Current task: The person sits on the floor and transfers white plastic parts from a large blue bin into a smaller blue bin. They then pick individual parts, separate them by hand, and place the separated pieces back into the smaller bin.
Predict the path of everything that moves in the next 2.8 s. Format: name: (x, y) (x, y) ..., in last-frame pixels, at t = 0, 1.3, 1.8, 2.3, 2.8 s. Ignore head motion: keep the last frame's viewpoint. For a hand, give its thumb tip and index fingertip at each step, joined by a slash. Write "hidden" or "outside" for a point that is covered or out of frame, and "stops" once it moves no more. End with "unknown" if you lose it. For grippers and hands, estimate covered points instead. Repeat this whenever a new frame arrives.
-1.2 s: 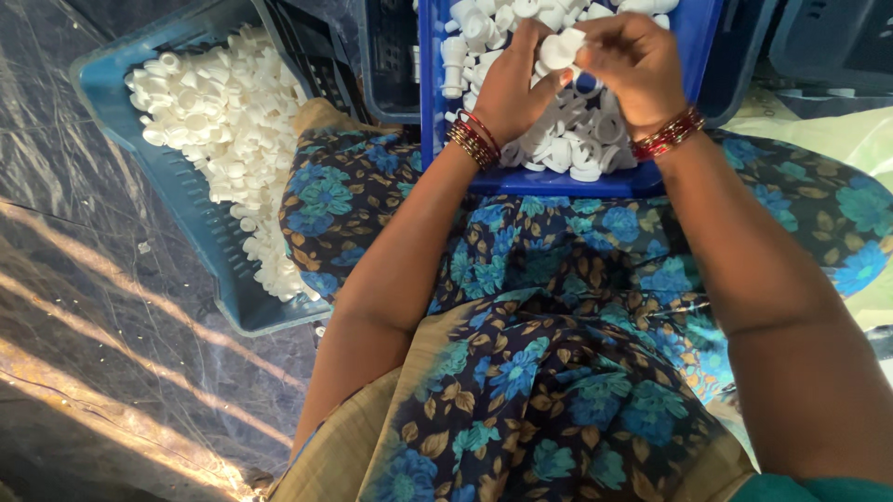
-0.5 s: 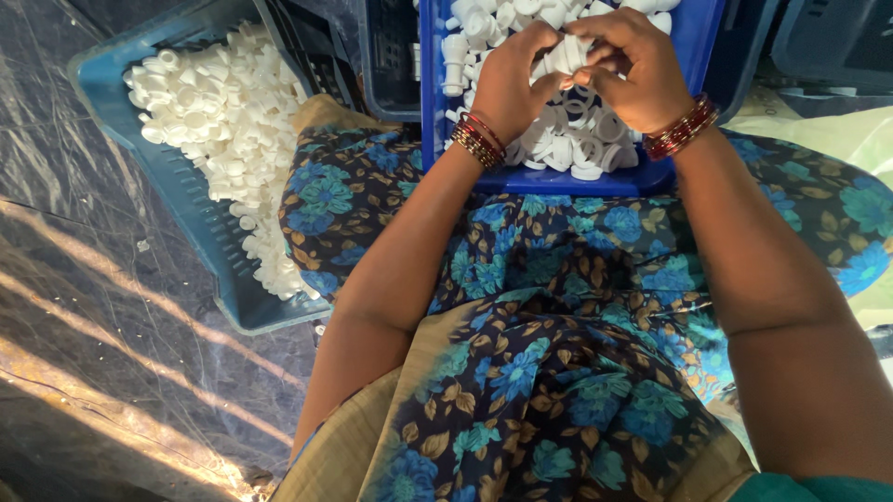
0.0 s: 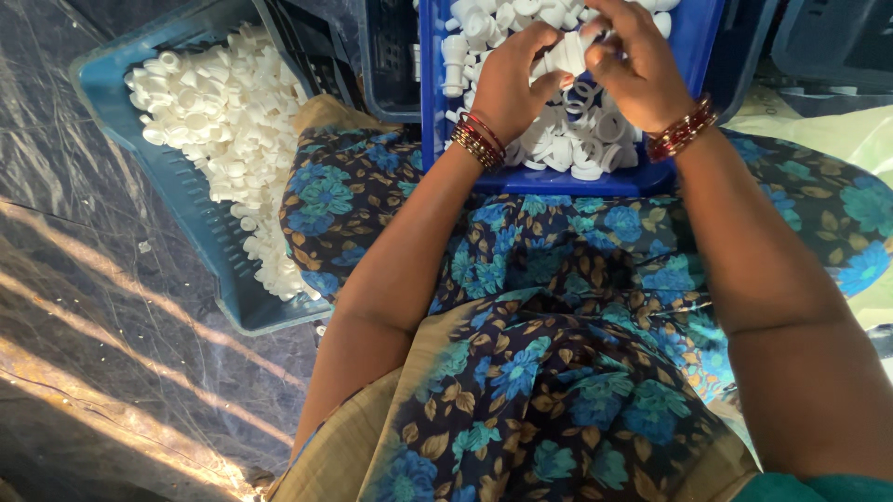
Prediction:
white plastic threaded fitting: (565, 56) (562, 61) (558, 63) (565, 69) outside
left hand: (568, 76)/(555, 39) (564, 84)/(556, 46) (561, 83)/(551, 47) (554, 84)/(553, 56) outside
right hand: (587, 57)/(590, 3) (573, 72)/(583, 7) (575, 72)/(584, 3) (564, 71)/(567, 51) (555, 67)/(572, 16)

